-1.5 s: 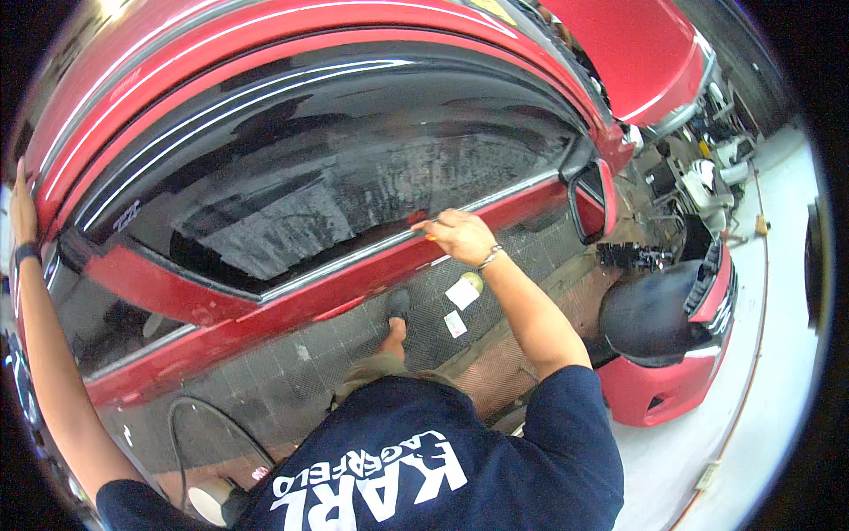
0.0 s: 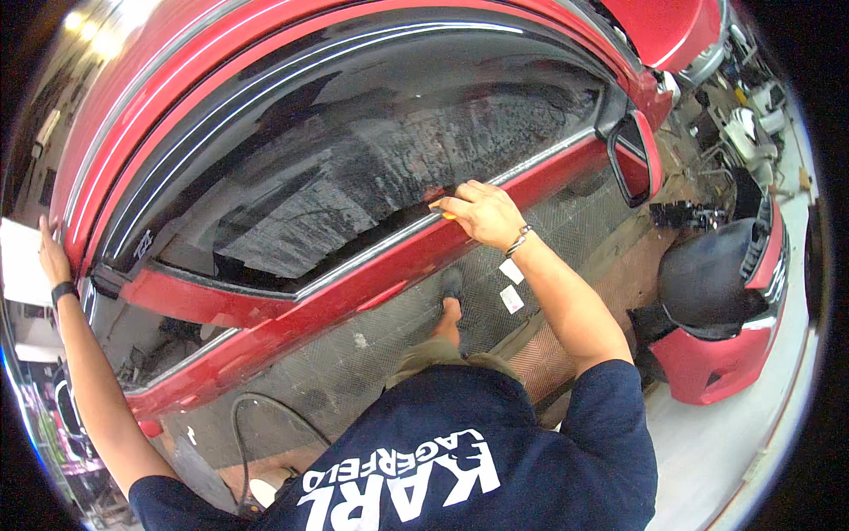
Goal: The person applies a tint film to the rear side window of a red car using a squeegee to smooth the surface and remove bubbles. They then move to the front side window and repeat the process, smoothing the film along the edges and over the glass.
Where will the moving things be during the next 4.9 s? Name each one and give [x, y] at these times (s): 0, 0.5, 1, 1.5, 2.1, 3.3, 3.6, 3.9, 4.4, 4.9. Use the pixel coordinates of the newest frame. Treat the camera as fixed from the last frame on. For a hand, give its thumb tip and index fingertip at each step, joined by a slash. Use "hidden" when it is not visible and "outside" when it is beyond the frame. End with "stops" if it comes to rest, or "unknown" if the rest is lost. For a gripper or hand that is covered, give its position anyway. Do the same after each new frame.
small orange-handled utility knife: [444, 214] [449, 211] [428, 223] [480, 232] hidden [366, 260] [383, 266] [387, 269] [380, 274] [404, 291]
left hand: [46, 228]/[45, 215] [48, 230]/[45, 213] [48, 226]/[47, 213] [53, 243]/[48, 224] [63, 199]/[65, 218] [72, 179]/[62, 196] [73, 175]/[61, 188] [73, 176]/[61, 186] [72, 178]/[60, 192] [84, 160]/[72, 163]
right hand: [454, 213]/[445, 207] [458, 215]/[448, 208] [438, 225]/[428, 216] [467, 228]/[459, 224] [420, 294]/[418, 283] [356, 286]/[358, 270] [358, 286]/[361, 271] [359, 287]/[363, 275] [358, 287]/[364, 279] [388, 293]/[390, 286]

